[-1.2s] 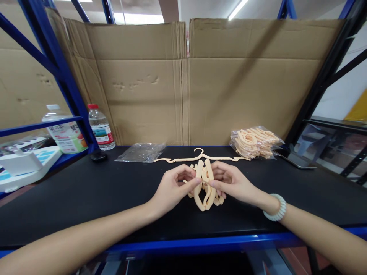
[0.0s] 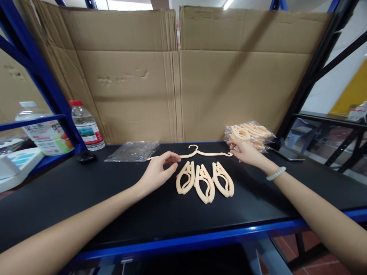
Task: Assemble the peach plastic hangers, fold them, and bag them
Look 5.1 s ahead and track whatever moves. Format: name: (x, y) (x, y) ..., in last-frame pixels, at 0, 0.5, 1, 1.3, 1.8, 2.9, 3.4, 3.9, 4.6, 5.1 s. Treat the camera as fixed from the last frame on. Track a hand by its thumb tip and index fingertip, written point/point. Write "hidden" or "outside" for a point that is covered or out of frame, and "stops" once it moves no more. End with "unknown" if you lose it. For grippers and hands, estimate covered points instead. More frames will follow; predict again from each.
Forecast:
peach folding plastic hanger: (197, 153) (197, 154) (203, 137) (198, 143) (193, 148) (191, 150) (202, 177) (198, 179) (200, 182) (235, 170)
left hand: (178, 165)/(181, 162) (171, 165)/(174, 159) (171, 157)/(172, 158) (171, 153)/(170, 152) (176, 158)/(172, 152) (167, 150)/(163, 152) (184, 160)/(182, 157) (191, 168)/(191, 159) (194, 172)/(194, 164) (197, 191)/(202, 175)
right hand: (230, 151)/(226, 146) (221, 156)/(218, 155) (230, 147)/(230, 147) (227, 150)/(226, 150) (223, 156)/(218, 156) (225, 154)/(218, 151) (221, 156)/(217, 142) (207, 173)/(203, 170) (205, 174)/(196, 175) (233, 161)/(226, 156)

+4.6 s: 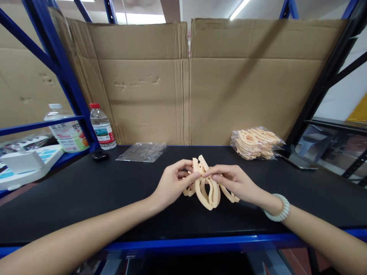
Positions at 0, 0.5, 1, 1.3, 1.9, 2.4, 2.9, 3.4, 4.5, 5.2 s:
peach folding plastic hanger: (230, 191) (230, 191) (228, 186) (223, 181) (207, 154) stops
peach folding plastic hanger: (207, 184) (242, 175) (242, 180) (237, 178) (217, 154) (220, 155) stops
peach folding plastic hanger: (189, 187) (192, 181) (191, 179) (188, 176) (181, 153) stops
peach folding plastic hanger: (210, 188) (210, 188) (209, 188) (206, 184) (194, 155) stops
clear plastic bag: (142, 152) (142, 152) (142, 152) (142, 152) (142, 152) (142, 152) (142, 152) (142, 152) (213, 173) (214, 189)
left hand: (201, 174)/(201, 167) (203, 193)/(209, 177) (211, 227)/(217, 192) (208, 218)/(212, 186) (200, 168)/(199, 156) (197, 174)/(196, 161) (198, 176)/(197, 162) (189, 167)/(189, 152) (200, 193)/(217, 190) (213, 204)/(216, 204)
right hand: (212, 177)/(203, 177) (240, 166)/(233, 160) (236, 187)/(229, 168) (218, 197)/(210, 176) (200, 160)/(200, 151) (205, 169)/(202, 157) (205, 168)/(202, 157) (207, 166)/(204, 154) (227, 143)/(222, 144) (204, 199)/(195, 175)

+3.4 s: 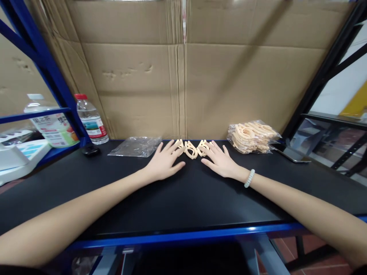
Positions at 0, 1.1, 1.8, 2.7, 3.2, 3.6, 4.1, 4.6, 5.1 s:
peach folding plastic hanger: (216, 150) (216, 150) (216, 150) (216, 150) (216, 150) (216, 150) (216, 150) (222, 153) (229, 156)
clear plastic bag: (135, 147) (208, 167) (209, 183) (206, 194) (211, 192) (210, 191) (206, 188) (204, 185) (201, 185)
left hand: (184, 161)/(185, 146) (194, 187)/(211, 184) (207, 199)/(211, 199) (200, 219)/(213, 177) (203, 218)/(211, 176) unknown
right hand: (202, 159)/(199, 148) (223, 136)/(217, 138) (199, 193)/(190, 169) unknown

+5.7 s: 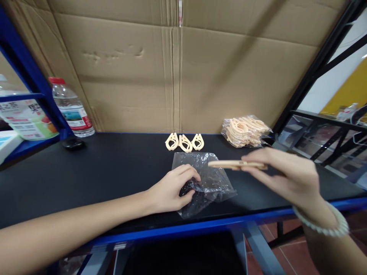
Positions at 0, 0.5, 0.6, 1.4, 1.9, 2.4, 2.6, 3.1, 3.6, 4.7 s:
peach folding plastic hanger: (198, 142) (198, 142) (198, 142) (198, 142) (198, 142) (198, 142) (198, 142) (198, 142) (198, 142) (218, 143)
peach folding plastic hanger: (236, 165) (223, 212) (221, 204) (214, 178) (213, 171) (211, 167) (210, 167) (208, 162) (207, 162) (202, 166)
left hand: (192, 190)/(201, 183) (194, 183)/(199, 184) (195, 183)/(199, 184) (197, 186)/(204, 185) (195, 188)/(204, 186) (195, 186)/(204, 186) (194, 185)/(204, 185) (193, 182)/(202, 184) (191, 181)/(201, 183) (185, 183)/(192, 180)
right hand: (245, 166)/(241, 162) (264, 258)/(229, 243) (248, 239)/(220, 224) (217, 202)/(216, 201) (221, 184)/(215, 177) (222, 180)/(218, 177) (215, 182)/(208, 169) (219, 176)/(212, 172) (218, 176)/(212, 172) (225, 143)/(220, 143)

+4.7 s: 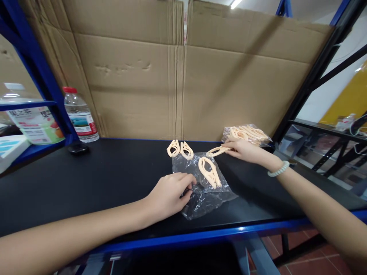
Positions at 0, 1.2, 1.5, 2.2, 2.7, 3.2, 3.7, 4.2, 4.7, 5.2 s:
peach folding plastic hanger: (218, 151) (211, 181) (208, 171) (206, 167) stops
peach folding plastic hanger: (187, 151) (187, 151) (187, 151) (187, 151) (187, 151) (189, 152) (206, 147) (220, 202) (191, 174) (184, 168)
left hand: (186, 190)/(193, 188) (189, 188)/(203, 182) (187, 189)/(204, 182) (191, 192)/(203, 188) (187, 197)/(196, 195) (184, 196)/(194, 196) (183, 194)/(192, 195) (182, 189)/(195, 182) stops
right hand: (226, 151)/(221, 151) (215, 201)/(211, 200) (213, 192)/(208, 189) (214, 185)/(212, 187) (201, 146)/(189, 144) (199, 149)/(193, 148) (219, 144)/(216, 144) (244, 205)/(236, 205) (195, 194)/(193, 190) (198, 188)/(192, 183)

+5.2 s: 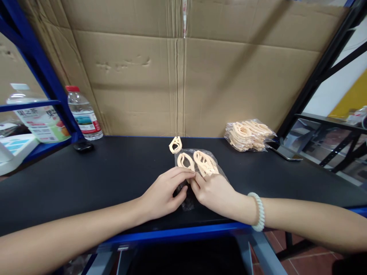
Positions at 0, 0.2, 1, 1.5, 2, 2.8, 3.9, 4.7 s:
peach folding plastic hanger: (206, 163) (206, 163) (206, 163) (206, 163) (206, 163) (206, 163) (207, 166) (196, 159)
peach folding plastic hanger: (204, 169) (204, 169) (204, 169) (204, 169) hidden hidden (204, 171) (195, 164)
peach folding plastic hanger: (175, 145) (175, 145) (179, 146) (215, 142) (207, 186) (187, 165) (187, 166) (189, 170)
peach folding plastic hanger: (186, 164) (185, 163) (185, 164) (185, 164) (185, 164) hidden (185, 171) (187, 177)
clear plastic bag: (199, 178) (198, 178) (202, 179) (203, 179) (201, 178) (198, 178) (198, 168) (191, 169)
left hand: (184, 187)/(199, 178) (185, 188)/(199, 178) (185, 190)/(197, 185) (185, 189)/(198, 183) (184, 185)/(199, 175) (184, 185)/(196, 176) (176, 177)/(181, 178) (185, 191)/(187, 185)
right hand: (200, 184)/(194, 179) (202, 185)/(195, 182) (188, 146)/(180, 144) (224, 142)/(219, 141) (222, 205)/(214, 206) (208, 185)/(202, 184) (221, 174)/(217, 167) (213, 159)/(211, 161)

